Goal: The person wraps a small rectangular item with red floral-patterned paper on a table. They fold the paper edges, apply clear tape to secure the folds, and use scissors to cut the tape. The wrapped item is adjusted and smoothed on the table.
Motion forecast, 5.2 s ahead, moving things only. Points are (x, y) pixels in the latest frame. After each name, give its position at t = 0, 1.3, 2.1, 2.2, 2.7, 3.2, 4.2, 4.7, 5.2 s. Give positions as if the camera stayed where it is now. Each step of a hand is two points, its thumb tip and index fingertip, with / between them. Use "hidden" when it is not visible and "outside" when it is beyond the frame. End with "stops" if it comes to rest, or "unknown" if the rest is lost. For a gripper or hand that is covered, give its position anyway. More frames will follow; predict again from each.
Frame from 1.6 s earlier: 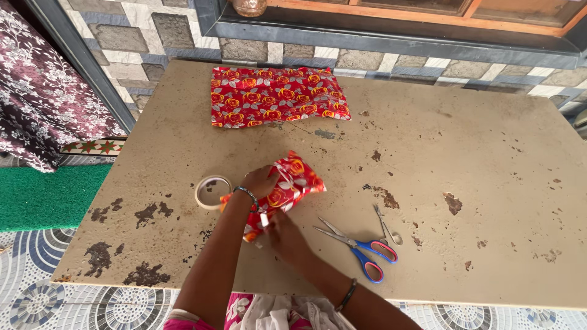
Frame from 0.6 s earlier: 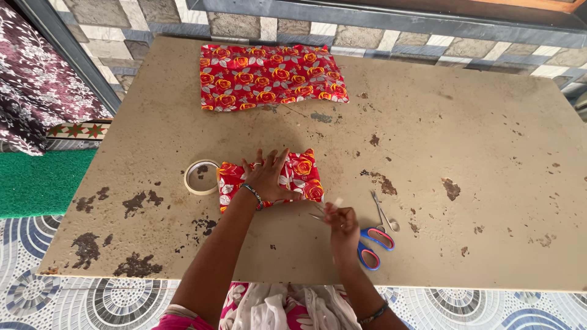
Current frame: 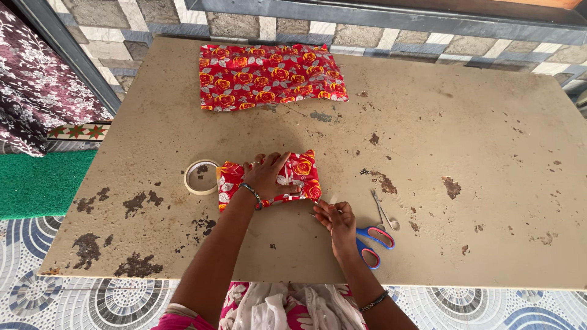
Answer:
small strip of tape: (338, 210) (327, 196) hidden hidden hidden hidden hidden hidden hidden
right hand: (332, 205)/(331, 208) (327, 203)/(328, 206) (316, 207)/(315, 205) (311, 209)/(310, 206) (302, 206)/(302, 203) (299, 202)/(302, 200) (298, 200)/(301, 202) (298, 200)/(303, 201) (299, 199)/(309, 204)

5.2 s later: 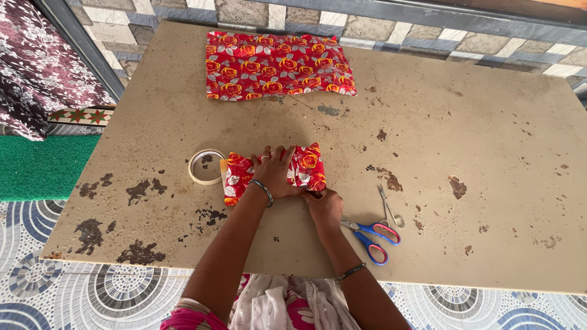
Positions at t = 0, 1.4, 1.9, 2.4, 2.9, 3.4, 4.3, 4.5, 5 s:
small parcel wrapped in red floral paper: (274, 173) (272, 174) (273, 174) (277, 172) (278, 175) (280, 173) (316, 190) (313, 186) (295, 179)
left hand: (302, 195)/(292, 145) (302, 197)/(290, 142) (300, 195)/(285, 142) (271, 160)/(238, 136) (220, 196)/(215, 190) (221, 201)/(222, 194) (280, 185)/(283, 176) (280, 180)/(285, 172) (276, 202)/(275, 180)
right hand: (304, 193)/(314, 198) (303, 200)/(322, 162) (303, 194)/(299, 157) (307, 187)/(299, 158) (300, 198)/(307, 161) (266, 198)/(263, 177) (350, 190)/(357, 175) (336, 183)/(344, 169) (307, 203)/(321, 181)

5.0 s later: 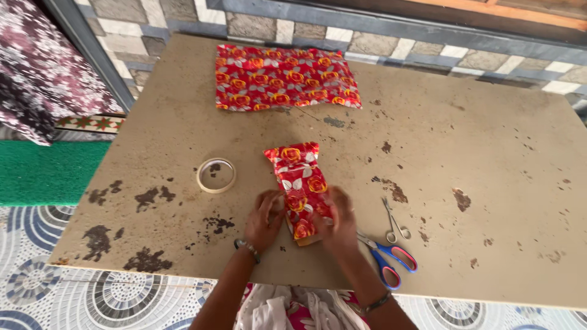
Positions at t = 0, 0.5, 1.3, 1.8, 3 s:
left hand: (283, 214)/(282, 192) (295, 216)/(305, 195) (294, 221)/(311, 201) (298, 217)/(308, 203) (288, 230)/(300, 209)
right hand: (314, 215)/(328, 194) (312, 232)/(316, 211) (333, 231)/(335, 214) (331, 239)/(339, 223) (305, 242)/(299, 230)

